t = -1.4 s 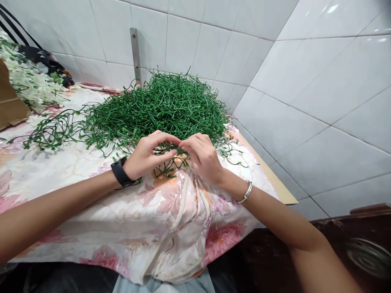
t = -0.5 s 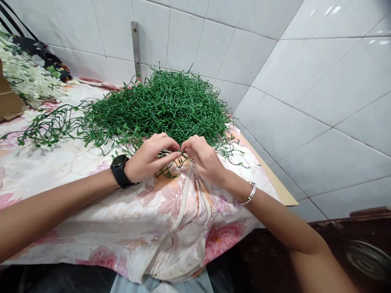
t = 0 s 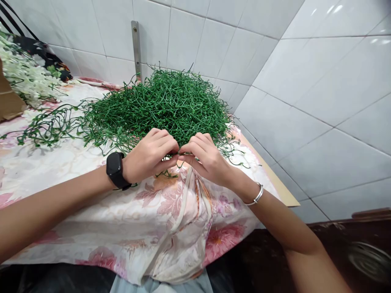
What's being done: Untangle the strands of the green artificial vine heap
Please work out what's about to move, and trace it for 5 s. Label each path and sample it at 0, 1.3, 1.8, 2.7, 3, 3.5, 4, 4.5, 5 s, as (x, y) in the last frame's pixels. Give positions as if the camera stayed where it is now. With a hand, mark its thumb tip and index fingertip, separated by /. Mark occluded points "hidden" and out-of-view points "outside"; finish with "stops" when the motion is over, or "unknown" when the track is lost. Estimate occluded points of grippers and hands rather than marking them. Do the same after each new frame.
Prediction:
left hand: (179, 155)/(174, 156) (182, 154)/(183, 150) (179, 155)/(179, 154) (184, 152)/(186, 153) (179, 152)/(178, 156) (176, 147)/(179, 139) (180, 154)/(183, 147) (185, 161)/(185, 148) (177, 149)/(177, 149)
right hand: (181, 158)/(183, 156) (189, 153)/(187, 151) (189, 152)/(184, 150) (195, 139)/(197, 133) (237, 113)/(234, 106) (203, 135)/(196, 129) (183, 155)/(183, 147) (194, 147)/(190, 150) (198, 144)/(202, 138)

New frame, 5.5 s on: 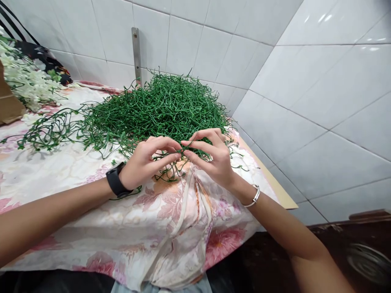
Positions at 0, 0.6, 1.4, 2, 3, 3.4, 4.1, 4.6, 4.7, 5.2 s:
green artificial vine strand: (167, 168) (169, 169) (167, 168) (161, 172) (156, 177) (157, 171) (152, 170) (160, 171) stops
left hand: (181, 157)/(181, 152) (180, 156)/(177, 153) (175, 151)/(179, 147) (177, 160)/(187, 143) (174, 155)/(176, 158) (174, 148)/(180, 139) (170, 148)/(179, 116) (177, 161)/(189, 128) (177, 159)/(188, 126) (179, 159)/(187, 131)
right hand: (188, 152)/(184, 144) (182, 159)/(186, 151) (190, 151)/(189, 148) (186, 151)/(183, 146) (207, 132)/(208, 128) (211, 130)/(211, 122) (202, 143)/(201, 133) (183, 156)/(181, 150) (183, 156)/(182, 151) (184, 156)/(180, 155)

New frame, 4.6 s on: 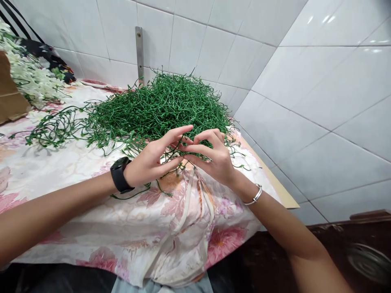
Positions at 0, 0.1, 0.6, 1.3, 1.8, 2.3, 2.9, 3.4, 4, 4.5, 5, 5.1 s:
green artificial vine strand: (164, 168) (165, 169) (166, 169) (168, 171) (168, 170) (167, 175) (155, 182) (150, 183) (151, 181) (149, 179) (135, 150) (132, 147)
left hand: (181, 159)/(194, 126) (181, 157)/(192, 125) (183, 158)/(192, 129) (183, 157)/(190, 153) (181, 155)/(182, 155) (190, 165)/(188, 168) (189, 165)/(184, 165) (194, 159)/(186, 155) (190, 150)/(184, 151) (176, 146)/(171, 148) (149, 106)/(146, 101) (145, 105)/(143, 98)
right hand: (187, 155)/(184, 148) (187, 154)/(186, 149) (188, 154)/(184, 153) (192, 152)/(196, 141) (191, 150)/(197, 142) (193, 152)/(204, 147) (195, 142)/(209, 145) (198, 133)/(215, 145) (197, 138)/(210, 142) (197, 141)/(208, 154) (210, 132)/(204, 135) (201, 140)/(198, 140)

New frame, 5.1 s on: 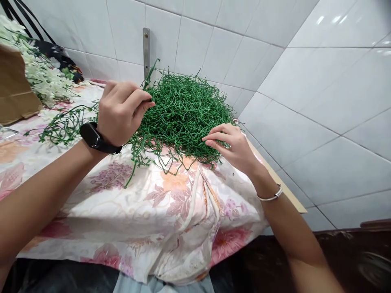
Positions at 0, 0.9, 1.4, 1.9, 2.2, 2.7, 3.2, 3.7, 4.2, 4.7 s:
green artificial vine strand: (140, 146) (145, 151) (72, 111) (153, 137) (171, 154) (174, 156) (184, 163) stops
left hand: (155, 106)/(152, 99) (158, 113)/(161, 116) (64, 37)/(73, 26) (165, 118)/(165, 114) (175, 136)/(175, 137) (172, 124)/(173, 124) (187, 153)/(188, 148) (182, 150)/(188, 148) (182, 151)/(187, 150) (185, 152)/(185, 151)
right hand: (208, 142)/(204, 141) (185, 147)/(173, 143) (110, 112)/(105, 117) (123, 79)/(117, 83) (159, 69)/(152, 68) (205, 117)/(197, 111) (193, 153)/(192, 151) (194, 155)/(197, 156) (189, 158)/(189, 155) (195, 149)/(188, 147)

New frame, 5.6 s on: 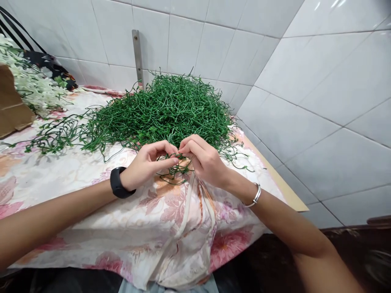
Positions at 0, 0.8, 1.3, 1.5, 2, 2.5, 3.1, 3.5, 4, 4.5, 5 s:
green artificial vine strand: (175, 169) (171, 172) (168, 174) (169, 174) (169, 165) (169, 165) (166, 166) (168, 166) (167, 168) (170, 168) (171, 172)
left hand: (179, 160)/(174, 159) (180, 157)/(177, 161) (180, 156)/(179, 163) (182, 160)/(182, 164) (170, 161)/(177, 161) (169, 160)/(176, 157) (173, 156)/(176, 158) (172, 155)/(176, 156) (173, 155)/(174, 155) (174, 160)/(176, 158) (177, 161)/(178, 163)
right hand: (188, 151)/(183, 157) (188, 151)/(182, 156) (185, 157)/(185, 162) (186, 151)/(190, 165) (178, 168)/(188, 166) (180, 159)/(184, 169) (184, 161)/(177, 154) (184, 158)/(180, 158) (183, 160)/(184, 143) (184, 157)/(183, 165) (182, 163)/(182, 161)

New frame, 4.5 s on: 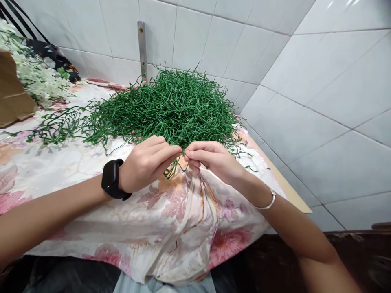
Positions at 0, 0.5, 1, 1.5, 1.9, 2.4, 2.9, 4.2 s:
green artificial vine strand: (173, 164) (174, 168) (179, 170) (179, 168) (179, 166) (181, 169) (181, 167) (176, 165)
left hand: (178, 155)/(180, 154) (181, 156)/(181, 159) (178, 158)/(187, 151) (177, 154)/(181, 152) (179, 160)/(185, 158) (180, 161)/(189, 159) (176, 161)/(183, 157) (174, 157)/(185, 143)
right hand: (188, 153)/(187, 161) (186, 159)/(186, 158) (190, 155)/(195, 165) (192, 159)/(185, 152) (190, 163)/(189, 162) (191, 155)/(192, 161) (215, 151)/(198, 152) (188, 155)/(182, 142)

